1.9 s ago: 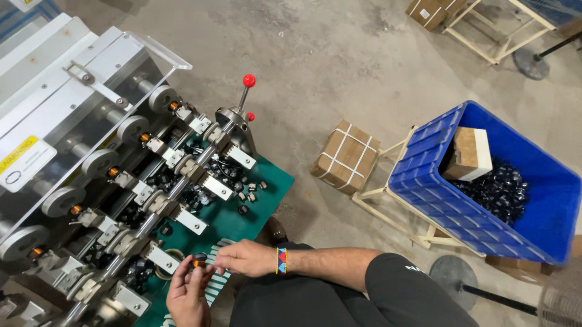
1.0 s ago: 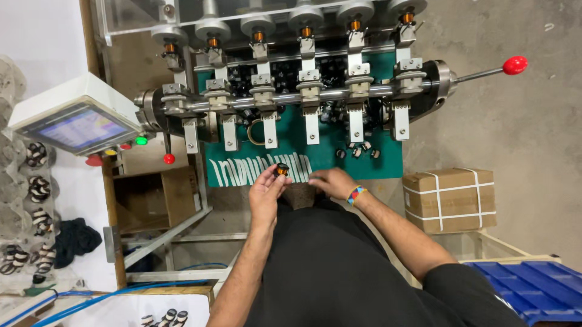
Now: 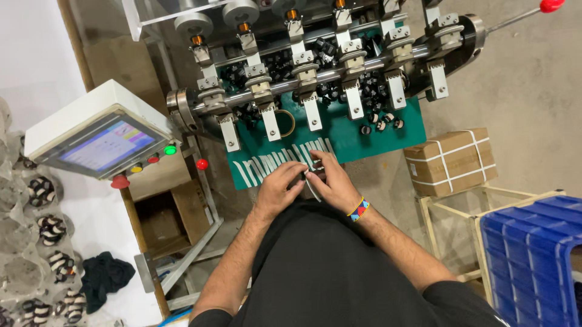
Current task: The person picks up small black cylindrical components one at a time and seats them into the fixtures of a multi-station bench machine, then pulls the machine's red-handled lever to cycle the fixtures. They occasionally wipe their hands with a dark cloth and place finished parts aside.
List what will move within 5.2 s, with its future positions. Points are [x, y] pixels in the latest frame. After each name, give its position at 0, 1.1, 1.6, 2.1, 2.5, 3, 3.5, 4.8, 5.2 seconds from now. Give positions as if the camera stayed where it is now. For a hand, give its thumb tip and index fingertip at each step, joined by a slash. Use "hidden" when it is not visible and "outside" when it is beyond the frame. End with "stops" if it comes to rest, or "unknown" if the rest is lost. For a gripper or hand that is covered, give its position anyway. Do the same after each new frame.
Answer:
copper-wound bobbin: [306, 173] [328, 168] [368, 162] [392, 128] hidden hidden hidden hidden hidden
white tape strip: [312, 187] [331, 167] hidden hidden hidden hidden hidden hidden hidden
handful of black bobbins: hidden hidden hidden hidden hidden [317, 115] [325, 123] [354, 154] [368, 148]
black bobbin: hidden hidden hidden hidden hidden hidden hidden [378, 134] [432, 109]
left hand: [303, 181]/[304, 165] [329, 179]/[328, 146] [361, 160]/[361, 161] [351, 109]/[335, 83] [350, 94]/[335, 86] [339, 111]/[333, 101] [325, 102]/[335, 107] [359, 133]/[366, 142] [376, 140]/[374, 132]
right hand: [310, 176]/[311, 162] [335, 165]/[332, 158] [378, 165]/[374, 154] [390, 140]/[395, 134] [400, 185]/[399, 184] [396, 186]/[395, 185] [385, 181]/[385, 180] [370, 144]/[366, 137] [423, 119]/[415, 115]

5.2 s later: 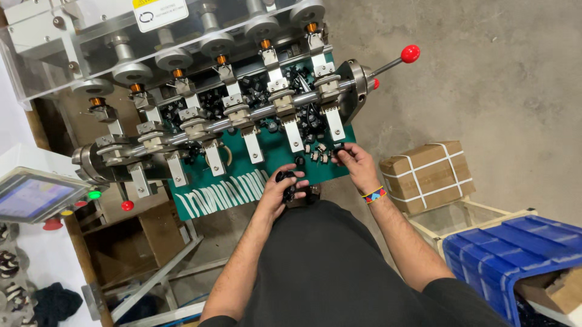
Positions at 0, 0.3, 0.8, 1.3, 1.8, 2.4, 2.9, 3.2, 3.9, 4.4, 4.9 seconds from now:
handful of black bobbins: [286, 184] [290, 185] [288, 181] [275, 197] [268, 199] [261, 204] [252, 205] [240, 205] hidden hidden hidden
black bobbin: hidden hidden [298, 170] [302, 153] stops
black bobbin: hidden hidden hidden hidden hidden [258, 190] [263, 164] stops
black bobbin: hidden hidden hidden hidden hidden hidden hidden [238, 194] [225, 177] stops
black bobbin: hidden hidden hidden hidden hidden hidden hidden hidden [205, 206] [191, 210] [185, 191]
left hand: [293, 178]/[294, 167] [296, 177]/[295, 166] [299, 180]/[293, 165] [274, 180]/[274, 178] [263, 179]/[269, 180] [258, 180]/[273, 189] [251, 198]/[251, 186] [238, 192]/[242, 182] [216, 201]/[223, 200] [188, 187]/[203, 194] [184, 154]/[167, 149]
right hand: [342, 153]/[338, 149] [341, 144]/[335, 145] [307, 173]/[302, 169] [307, 154]/[302, 153] [269, 187]/[267, 181] [269, 191]/[268, 181] [271, 163]/[270, 162] [254, 195]/[250, 186] [236, 178]/[237, 175] [213, 201]/[216, 194] [211, 187]/[210, 191]

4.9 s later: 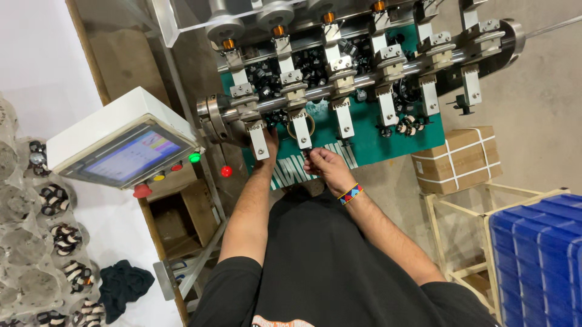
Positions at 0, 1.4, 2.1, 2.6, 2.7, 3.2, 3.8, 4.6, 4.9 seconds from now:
bunch of taped coils: [407, 125] [407, 125] [405, 125] [399, 124] [396, 123] [385, 120] [356, 142] outside outside
left hand: [279, 118]/[261, 111] [259, 196]/[261, 198] [269, 216]/[270, 225] [311, 215]/[307, 222] [316, 219]/[312, 227] [321, 236]/[319, 247] [308, 258]/[308, 262] [271, 317]/[262, 317] [270, 323]/[263, 323]
right hand: [314, 152]/[309, 157] [270, 163]/[266, 162] [389, 135]/[400, 122] [387, 135]/[386, 115] [387, 136]/[384, 119] [386, 133]/[379, 119] [352, 152]/[348, 142] outside outside

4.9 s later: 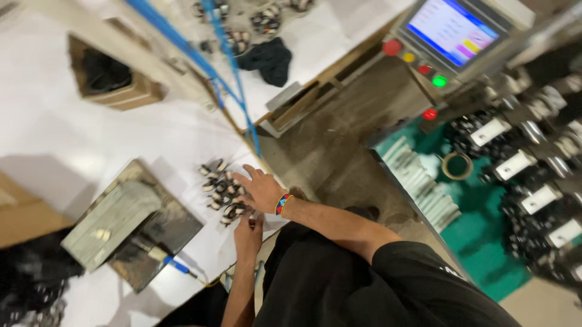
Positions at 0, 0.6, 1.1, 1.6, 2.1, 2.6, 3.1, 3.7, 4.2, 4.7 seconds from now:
roll of masking tape: [457, 165] [468, 179] [438, 246] [430, 268] [434, 265] [418, 262] [420, 255] stops
left hand: [262, 217]/[255, 210] [370, 215]/[367, 207] [449, 249]/[449, 232] [466, 260]/[471, 253] [470, 253]/[484, 242] [436, 261]/[438, 252] [455, 251]/[467, 237] [459, 242]/[462, 236] [442, 249]/[444, 241] [443, 248]/[452, 231]
right hand: [243, 197]/[236, 172] [469, 192]/[473, 178] [453, 264]/[456, 261] [453, 279]/[436, 276] [462, 268]/[445, 267] [440, 267]/[435, 264] [443, 255]/[430, 256] [442, 258]/[426, 258] [443, 262]/[429, 260] [441, 251]/[433, 252]

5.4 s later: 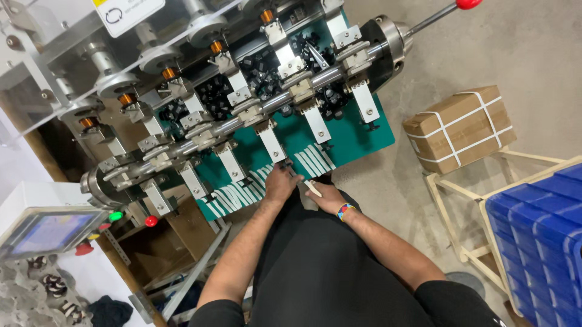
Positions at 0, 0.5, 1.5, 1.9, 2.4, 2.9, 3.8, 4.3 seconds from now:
roll of masking tape: [312, 189] [317, 185] [322, 185] [324, 183] [324, 191] [311, 188] [248, 164] [227, 155]
white tape strip: [302, 181] [304, 171] [301, 163] stops
white tape strip: hidden hidden hidden [309, 178] [311, 187] [302, 176] [298, 165] [298, 165]
left hand: [306, 178]/[296, 167] [296, 149]/[294, 147] [310, 180]/[314, 176] [310, 180]/[308, 176] [314, 198]/[305, 180] [295, 162]/[289, 156] [244, 216]/[242, 216] [194, 216]/[201, 215]
right hand: [302, 189]/[305, 182] [312, 179]/[311, 192] [314, 199]/[313, 191] [316, 200]/[317, 190] [319, 204]/[319, 196] [309, 183]/[305, 196] [248, 185]/[247, 181] [247, 182]/[244, 173]

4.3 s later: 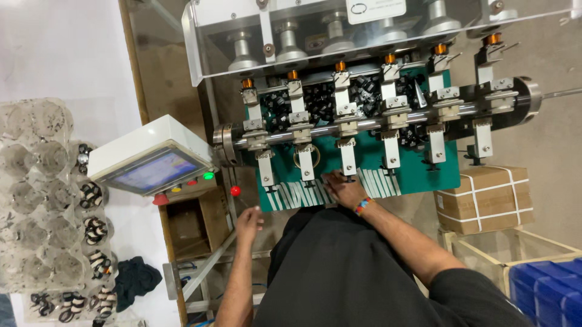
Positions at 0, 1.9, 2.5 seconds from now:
long red-knobbed lever with fixture shaft: hidden [556, 121] outside
left hand: [257, 203]/[260, 204] [236, 160]/[239, 165] [200, 172]/[221, 161]
right hand: [326, 186]/[324, 176] [546, 114]/[546, 120] [544, 56]/[493, 68]

